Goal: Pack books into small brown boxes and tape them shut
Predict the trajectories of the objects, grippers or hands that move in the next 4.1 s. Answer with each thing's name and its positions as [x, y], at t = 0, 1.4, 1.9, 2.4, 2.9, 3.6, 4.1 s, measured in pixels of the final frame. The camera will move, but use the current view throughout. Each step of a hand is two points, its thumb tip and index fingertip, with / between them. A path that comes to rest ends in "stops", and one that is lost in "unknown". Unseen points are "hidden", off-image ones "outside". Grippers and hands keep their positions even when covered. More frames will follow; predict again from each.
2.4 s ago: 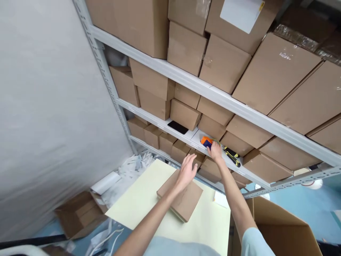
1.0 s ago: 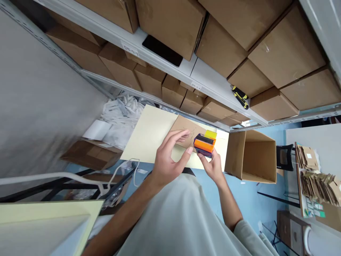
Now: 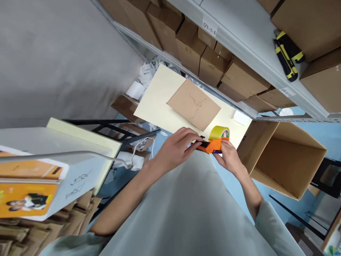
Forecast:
orange and blue tape dispenser: [214, 142] [222, 139] [220, 141] [204, 141] [207, 144] [214, 138] [207, 142]
small brown cardboard box: [193, 105] [193, 105] [193, 101] [196, 105] [197, 109] [198, 120] [189, 123]
left hand: [199, 142]/[202, 142] [188, 119]/[188, 117] [203, 119]/[194, 115] [202, 118]/[189, 106] [212, 123]/[208, 110] [195, 142]/[201, 132] [217, 128]/[219, 122]
right hand: [212, 152]/[213, 150] [218, 144]/[221, 142] [218, 146]/[221, 144] [203, 148]/[203, 143] [206, 150]/[207, 146] [217, 143]/[216, 140] [206, 148]/[206, 144]

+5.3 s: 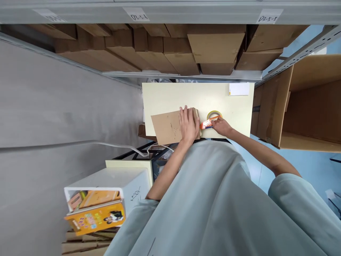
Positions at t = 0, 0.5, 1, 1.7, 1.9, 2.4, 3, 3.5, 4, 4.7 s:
orange and blue tape dispenser: [211, 121] [207, 126] [213, 127] [221, 115] [231, 102] outside outside outside stops
small brown cardboard box: [174, 127] [171, 108] [169, 106] [189, 108] [190, 107] [179, 114] [179, 114] [179, 114] [179, 107] [144, 103]
left hand: [199, 118]/[194, 109] [201, 123]/[206, 117] [196, 116]/[200, 111] [209, 129]/[210, 129] [210, 130]/[211, 129] [200, 56]/[196, 19] [175, 57]/[165, 24] [172, 121]/[166, 116] [183, 126]/[183, 120] [163, 127]/[168, 114]
right hand: [215, 126]/[212, 122] [205, 132]/[203, 131] [217, 130]/[215, 127] [219, 122]/[224, 117] [224, 110]/[231, 107] [199, 29]/[203, 12] outside [217, 108]/[219, 103] [200, 117]/[201, 115] [179, 125]/[191, 108]

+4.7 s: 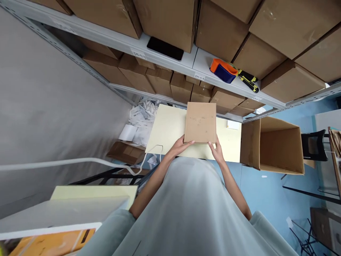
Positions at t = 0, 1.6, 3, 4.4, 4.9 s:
small brown cardboard box: [201, 122] [226, 137] [209, 137] [205, 132] [205, 132]
right hand: [210, 141]/[214, 131] [239, 140]/[237, 137] [226, 140]/[222, 137] [227, 129]/[225, 126] [229, 128]/[225, 127]

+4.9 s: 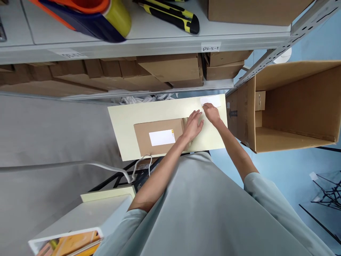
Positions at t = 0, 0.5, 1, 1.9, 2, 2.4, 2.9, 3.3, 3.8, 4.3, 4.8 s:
white shipping label: [210, 101] [226, 96] [235, 105] [155, 153] [148, 168] [131, 186] [103, 197] [99, 199] [86, 183] [104, 176] [107, 172]
left hand: [202, 121]/[203, 113] [214, 111]/[217, 101] [219, 113]/[220, 100] [152, 157]/[164, 154] [148, 167]/[158, 163] [114, 179]/[131, 170] [84, 197]/[105, 182] [81, 200]/[101, 187] [98, 187]/[112, 179] [115, 178]/[125, 172] [98, 173]/[105, 168]
right hand: [206, 109]/[202, 108] [234, 97]/[232, 100] [240, 110]/[234, 113] [162, 163]/[158, 161] [157, 163]/[156, 162] [133, 174]/[142, 167] [105, 186]/[120, 176] [103, 187]/[117, 178] [97, 187]/[107, 180] [112, 177]/[130, 170] [122, 170]/[135, 166]

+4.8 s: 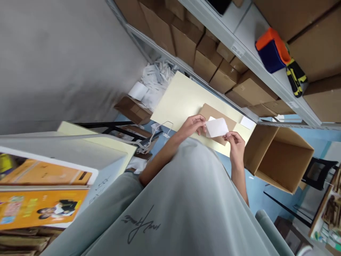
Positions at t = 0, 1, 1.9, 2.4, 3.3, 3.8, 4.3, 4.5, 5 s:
white shipping label: [217, 127] [205, 125] [223, 129] [232, 136] [219, 128] [217, 127] stops
left hand: [207, 124]/[204, 123] [165, 52]/[163, 64] [218, 128]/[213, 127] [228, 137]/[222, 136] [217, 131]/[213, 133] [214, 130]/[212, 132] [215, 129]/[212, 131] [215, 130]/[212, 132] [213, 127]/[212, 123]
right hand: [228, 132]/[226, 134] [217, 130]/[218, 132] [229, 136]/[228, 135] [233, 139]/[231, 141] [224, 124]/[224, 126] [221, 122]/[220, 124] [220, 121]/[218, 122] [221, 122]/[219, 122] [220, 125]/[220, 120]

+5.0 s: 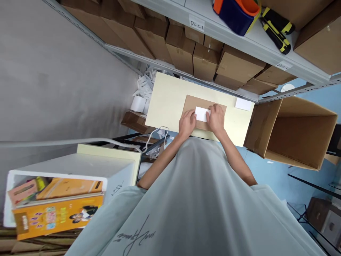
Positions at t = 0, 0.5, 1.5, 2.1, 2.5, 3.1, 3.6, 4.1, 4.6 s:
left hand: [199, 116]/[199, 112] [196, 118]/[197, 107] [194, 117]/[195, 108] [195, 116]/[197, 107] [194, 116]/[194, 107] [191, 122]/[186, 114] [186, 104]/[186, 105] [186, 107]/[184, 105] [184, 107]/[184, 105]
right hand: [207, 113]/[208, 107] [214, 121]/[218, 113] [214, 122]/[217, 113] [210, 119]/[213, 110] [211, 120]/[214, 112] [214, 129]/[219, 123] [223, 111]/[221, 114] [221, 115]/[220, 113] [220, 115]/[218, 118]

